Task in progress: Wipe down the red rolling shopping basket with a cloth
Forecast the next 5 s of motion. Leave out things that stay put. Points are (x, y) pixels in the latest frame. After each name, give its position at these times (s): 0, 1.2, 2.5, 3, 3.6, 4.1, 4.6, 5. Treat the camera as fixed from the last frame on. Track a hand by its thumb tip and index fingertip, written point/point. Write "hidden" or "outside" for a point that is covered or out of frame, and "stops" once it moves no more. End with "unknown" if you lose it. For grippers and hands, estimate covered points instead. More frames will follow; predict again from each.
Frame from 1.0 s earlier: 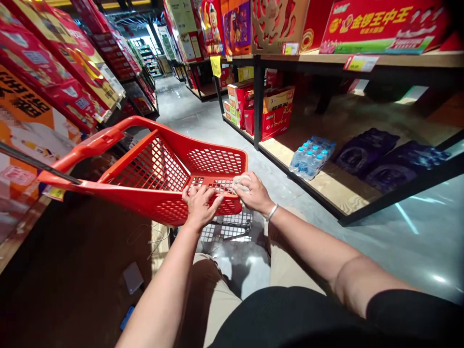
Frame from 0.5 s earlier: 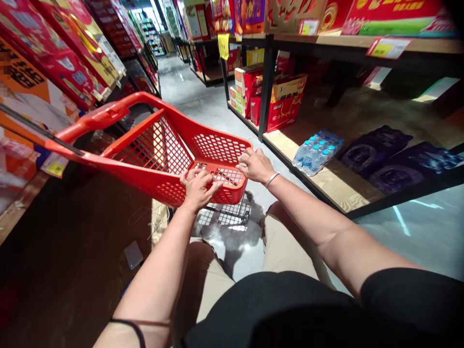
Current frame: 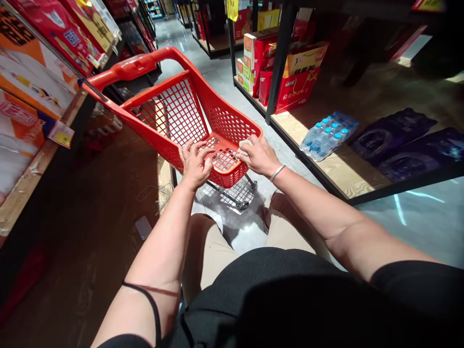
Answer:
red rolling shopping basket: (190, 126) (186, 128) (173, 130) (174, 130) (172, 130) (170, 134) stops
crumpled off-white cloth: (242, 155) (225, 186) (213, 160) (227, 169) (231, 176) (226, 172) (216, 165) (183, 181)
left hand: (210, 160)/(214, 156) (211, 172)/(207, 176) (199, 183)/(185, 152) (203, 183)/(207, 168) (194, 185)/(199, 173) (185, 187)/(190, 180) (184, 189)/(190, 182) (178, 191)/(174, 171)
right hand: (237, 156)/(241, 152) (225, 191)/(219, 193) (216, 167)/(209, 162) (228, 182)/(220, 180) (228, 184)/(223, 182) (227, 179)/(220, 176) (214, 169)/(204, 160) (188, 189)/(176, 184)

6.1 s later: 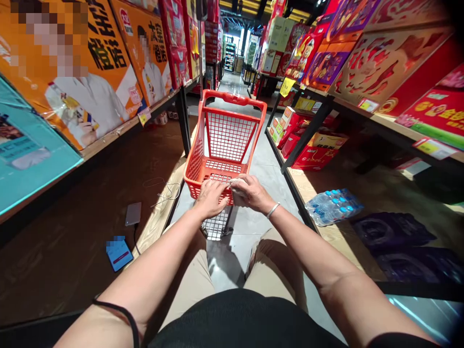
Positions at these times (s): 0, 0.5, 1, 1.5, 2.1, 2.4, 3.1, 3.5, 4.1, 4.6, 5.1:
red rolling shopping basket: (225, 150) (230, 148) (231, 148) (231, 146) (228, 146) (226, 147) (224, 149) (223, 152) (228, 154) (237, 157) (244, 158)
crumpled off-white cloth: (238, 186) (238, 189) (236, 193) (240, 212) (236, 198) (253, 186) (238, 174) (242, 157) (236, 175) (238, 180) (264, 168)
left hand: (224, 196)/(229, 187) (222, 198)/(230, 188) (222, 196)/(231, 187) (221, 198)/(229, 185) (223, 199)/(227, 188) (222, 199)/(227, 189) (218, 198)/(223, 191) (211, 196)/(213, 192) (219, 195)/(220, 194) (220, 194)/(223, 193) (224, 193)/(224, 195)
right hand: (237, 191)/(231, 184) (236, 193)/(237, 180) (233, 200)/(233, 191) (239, 216)/(237, 203) (227, 204)/(240, 191) (244, 194)/(250, 180) (236, 179)/(231, 168) (238, 165)/(238, 156) (237, 179)/(228, 172) (240, 182)/(231, 173) (261, 172)/(257, 163)

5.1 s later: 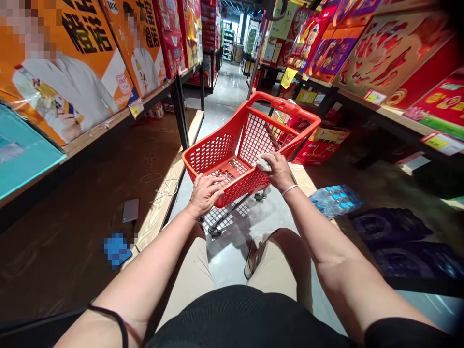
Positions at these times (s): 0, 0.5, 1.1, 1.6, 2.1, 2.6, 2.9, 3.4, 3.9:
crumpled off-white cloth: (264, 164) (234, 179) (246, 186) (235, 191) (230, 202) (234, 195) (238, 192) (263, 152) (233, 171)
left hand: (222, 191)/(223, 193) (218, 188)/(222, 191) (219, 189)/(221, 193) (219, 190)/(222, 193) (219, 190)/(222, 192) (219, 189)/(223, 192) (218, 189)/(220, 192) (216, 188)/(216, 193) (218, 186)/(223, 176)
right hand: (261, 169)/(256, 159) (229, 193)/(225, 181) (241, 191)/(246, 180) (225, 198)/(236, 185) (226, 204)/(232, 194) (231, 199)/(230, 192) (236, 196)/(234, 187) (261, 155)/(260, 152) (234, 173)/(230, 165)

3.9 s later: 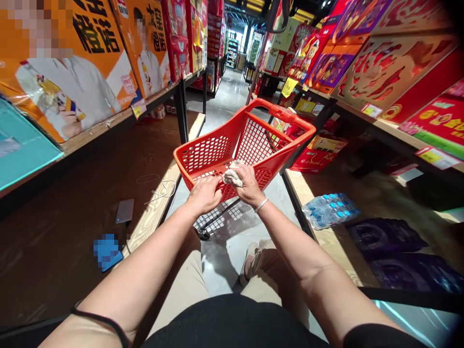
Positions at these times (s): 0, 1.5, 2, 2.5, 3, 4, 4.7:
red rolling shopping basket: (239, 157) (245, 159) (249, 163) (248, 162) (247, 167) (248, 163) (249, 161)
crumpled off-white cloth: (233, 175) (247, 179) (234, 203) (237, 175) (287, 160) (239, 198) (247, 187)
left hand: (217, 189)/(222, 180) (206, 191)/(216, 179) (204, 190)/(214, 179) (203, 191)/(212, 180) (200, 190)/(210, 180) (222, 192)/(229, 174) (221, 192)/(230, 174)
right hand: (234, 178)/(230, 169) (242, 184)/(240, 178) (236, 204)/(230, 204) (246, 181)/(238, 170) (289, 160)/(285, 158) (240, 202)/(233, 201) (239, 195)/(239, 188)

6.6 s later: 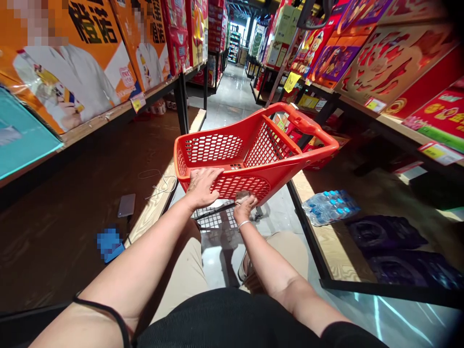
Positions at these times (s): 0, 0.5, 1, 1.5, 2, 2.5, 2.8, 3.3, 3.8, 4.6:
crumpled off-white cloth: (243, 198) (271, 178) (250, 180) (258, 170) (325, 148) (280, 163) (280, 168) (249, 174) (296, 162) (288, 176)
left hand: (216, 191)/(223, 170) (214, 190)/(222, 171) (208, 188)/(217, 171) (208, 186)/(216, 171) (206, 184)/(214, 170) (202, 183)/(212, 170) (229, 181)/(234, 160) (233, 184)/(240, 166) stops
right hand: (237, 193)/(245, 185) (271, 175)/(283, 167) (246, 188)/(242, 187) (260, 175)/(253, 164) (325, 152)/(322, 144) (281, 166)/(277, 158) (272, 179)/(268, 172) (249, 187)/(242, 183) (289, 175)/(283, 167) (277, 184)/(280, 170)

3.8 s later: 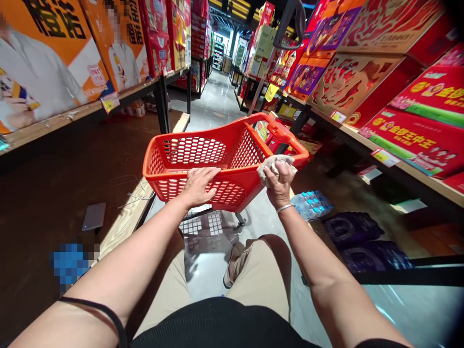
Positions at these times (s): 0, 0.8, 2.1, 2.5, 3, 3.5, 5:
crumpled off-white cloth: (274, 166) (268, 179) (228, 169) (281, 160) (259, 164) (286, 168) hidden
left hand: (215, 188)/(222, 170) (215, 190)/(223, 171) (213, 189)/(221, 172) (216, 186)/(222, 171) (220, 174)/(218, 158) (219, 170)/(220, 164) (219, 168)/(214, 162)
right hand: (268, 178)/(263, 171) (258, 187)/(260, 174) (227, 178)/(220, 169) (280, 166)/(275, 158) (262, 173)/(253, 162) (285, 176)/(278, 166) unknown

